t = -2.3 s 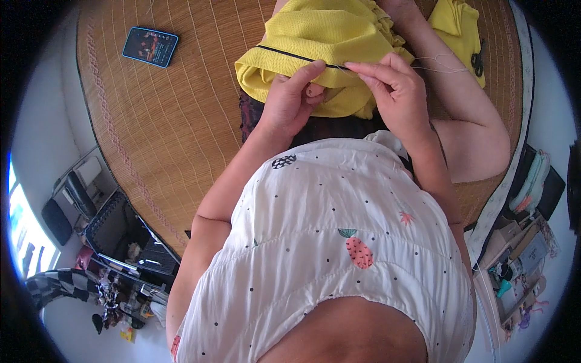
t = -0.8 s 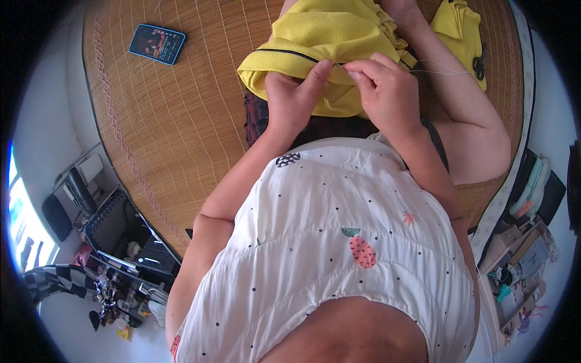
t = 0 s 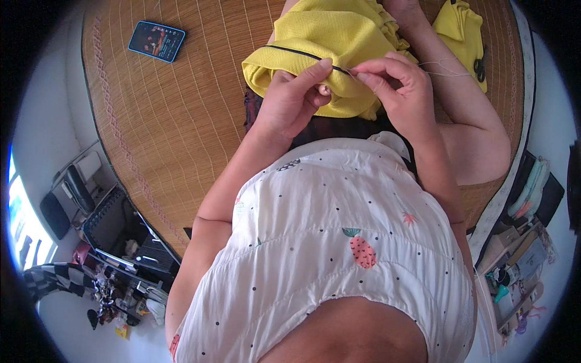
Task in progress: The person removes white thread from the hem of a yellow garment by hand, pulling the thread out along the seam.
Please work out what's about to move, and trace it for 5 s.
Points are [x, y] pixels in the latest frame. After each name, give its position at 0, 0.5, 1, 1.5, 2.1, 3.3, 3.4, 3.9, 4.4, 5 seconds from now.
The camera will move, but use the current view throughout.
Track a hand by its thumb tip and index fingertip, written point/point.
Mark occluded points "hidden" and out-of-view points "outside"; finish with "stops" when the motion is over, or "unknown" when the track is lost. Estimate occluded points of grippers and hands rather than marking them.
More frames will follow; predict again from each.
white thread with needle: [436, 69] [437, 68] [436, 67] [434, 66] [434, 66] [437, 68] [436, 68] [439, 68] [444, 70] [449, 72]
left hand: [324, 62]/[326, 63] [330, 65]/[329, 63] [324, 62]/[325, 56] [327, 63]/[329, 58] [330, 67]/[333, 63] [338, 74]/[338, 69] [338, 74]/[338, 69] [338, 77]/[338, 73] [338, 78]/[338, 74] [345, 66]/[341, 65]
right hand: [361, 74]/[360, 70] [365, 74]/[363, 70] [365, 73]/[361, 67] [364, 76]/[362, 71] [364, 77]/[362, 72] [366, 81]/[365, 78] [365, 82]/[364, 79] [369, 83]/[365, 79] [358, 83]/[366, 67] [377, 82]/[381, 76]

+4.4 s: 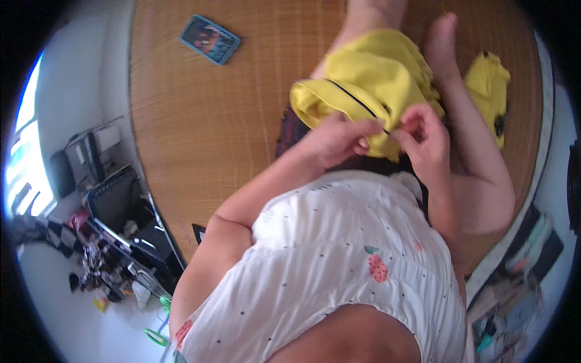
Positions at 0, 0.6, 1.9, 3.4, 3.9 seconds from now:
yellow garment with black trim: [370, 89] [368, 89] [366, 92] [380, 95] [380, 95]
white thread with needle: [468, 132] [472, 133] [467, 140] [461, 145] [437, 153]
left hand: [379, 123]/[379, 119] [388, 115]/[384, 113] [391, 119]/[384, 108] [373, 106]/[367, 98] [371, 100]/[367, 95]
right hand: [394, 131]/[403, 118] [410, 132]/[414, 128] [399, 125]/[404, 114] unknown

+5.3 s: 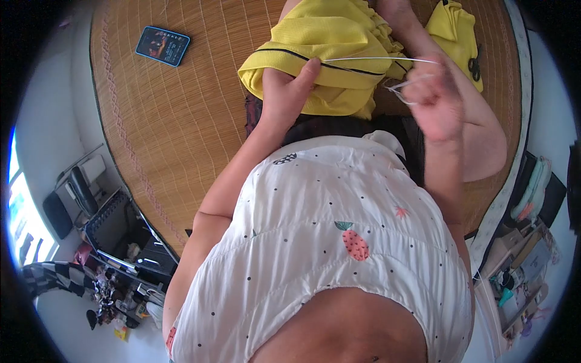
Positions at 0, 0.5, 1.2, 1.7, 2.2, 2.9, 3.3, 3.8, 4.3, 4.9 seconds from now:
white thread with needle: [392, 62] [442, 92] [441, 99] [439, 93] [430, 91] [430, 89] [429, 85] stops
left hand: [320, 59]/[315, 55] [312, 56]/[307, 55] [307, 59]/[309, 59] [315, 61]/[313, 56] [317, 63]/[315, 59] [322, 65]/[322, 59] [323, 67]/[323, 63] [320, 66]/[319, 61] stops

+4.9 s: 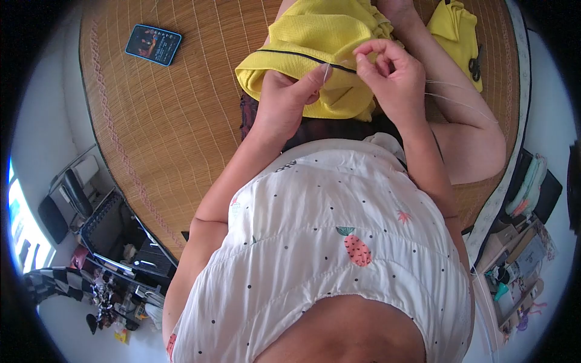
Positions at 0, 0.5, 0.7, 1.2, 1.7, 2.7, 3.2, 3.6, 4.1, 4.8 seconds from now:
yellow garment with black trim: [321, 51] [322, 51] [322, 51] [321, 52] [321, 52] [315, 52] [315, 53] [315, 51] [313, 48] [310, 48]
white thread with needle: [441, 93] [435, 94] [440, 97] [442, 92] [441, 92] [433, 87] [434, 88] [433, 88] [422, 79] [420, 78]
left hand: [325, 70]/[322, 61] [332, 73]/[326, 65] [337, 76]/[328, 63] [323, 65]/[316, 65] [327, 72]/[322, 61] [310, 62]/[311, 60] [310, 62]/[310, 60] [312, 64]/[311, 61] [300, 60]/[295, 56] [304, 64]/[304, 63]
right hand: [356, 60]/[358, 58] [338, 77]/[344, 79] [358, 76]/[353, 75] [371, 60]/[370, 56] [371, 68]/[360, 57] [356, 77]/[346, 64] [358, 79]/[344, 65] [354, 78]/[343, 67] [333, 66]/[327, 60] [334, 67]/[327, 62]

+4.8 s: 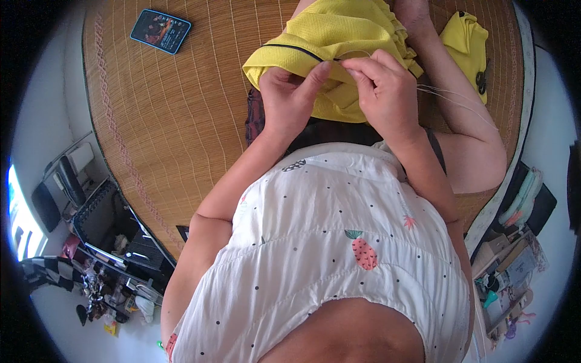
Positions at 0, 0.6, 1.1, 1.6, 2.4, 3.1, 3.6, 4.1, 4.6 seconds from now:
yellow garment with black trim: [334, 49] [335, 51] [336, 52] [336, 52] [338, 57] [340, 55] [347, 56] [355, 57] [358, 55]
white thread with needle: [439, 93] [446, 98] [449, 100] [450, 99] [450, 99] [454, 99] [450, 94] [455, 105] [456, 107]
left hand: [327, 66]/[326, 64] [325, 61]/[320, 55] [324, 55]/[324, 53] [326, 59]/[333, 57] [340, 74]/[340, 63] [341, 70]/[340, 63] [349, 75]/[348, 70] [359, 76]/[353, 73] [362, 80]/[360, 78]
right hand: [356, 71]/[350, 65] [362, 72]/[357, 66] [367, 74]/[362, 66] [366, 76]/[361, 71] [367, 84]/[365, 81] [371, 84]/[371, 78] [376, 86]/[379, 85] [385, 91]/[387, 88] [376, 89]/[381, 75]

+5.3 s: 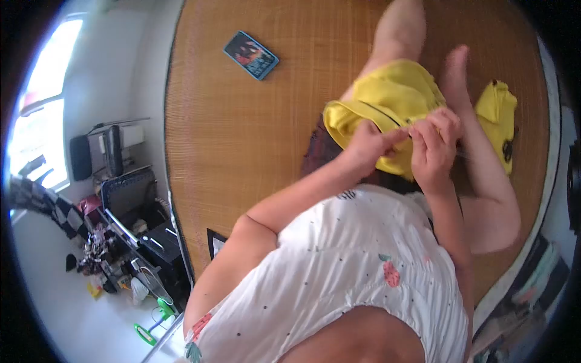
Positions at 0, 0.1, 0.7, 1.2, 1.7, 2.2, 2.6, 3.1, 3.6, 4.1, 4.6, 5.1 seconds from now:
yellow garment with black trim: [387, 107] [390, 112] [398, 119] [402, 120] [404, 122] [401, 121] [404, 122] [402, 123] [404, 124] [405, 124] [405, 123] [404, 128]
white thread with needle: [461, 152] [431, 148] [462, 179] [440, 205] [464, 211] [419, 144] [409, 147] [479, 169] [472, 163] [431, 148] [421, 143] [434, 149]
left hand: [402, 132]/[402, 131] [396, 138]/[396, 139] [394, 130]/[393, 126] [395, 128]/[392, 124] [393, 130]/[393, 124] [393, 128]/[393, 122] [395, 128]/[394, 122] [388, 124]/[387, 122] [391, 126]/[388, 126] [397, 128]/[400, 132] [401, 131]/[400, 131] [403, 134]/[401, 132]
right hand: [417, 128]/[420, 129] [462, 118]/[461, 117] [552, 260]/[548, 264] [527, 302]/[526, 296] [418, 148]/[422, 145] [424, 150]/[432, 142] [415, 159]/[416, 157] [554, 229]/[547, 237] [559, 231]/[560, 223] [412, 161]/[430, 136] [420, 149]/[429, 141] [441, 162]/[442, 156]

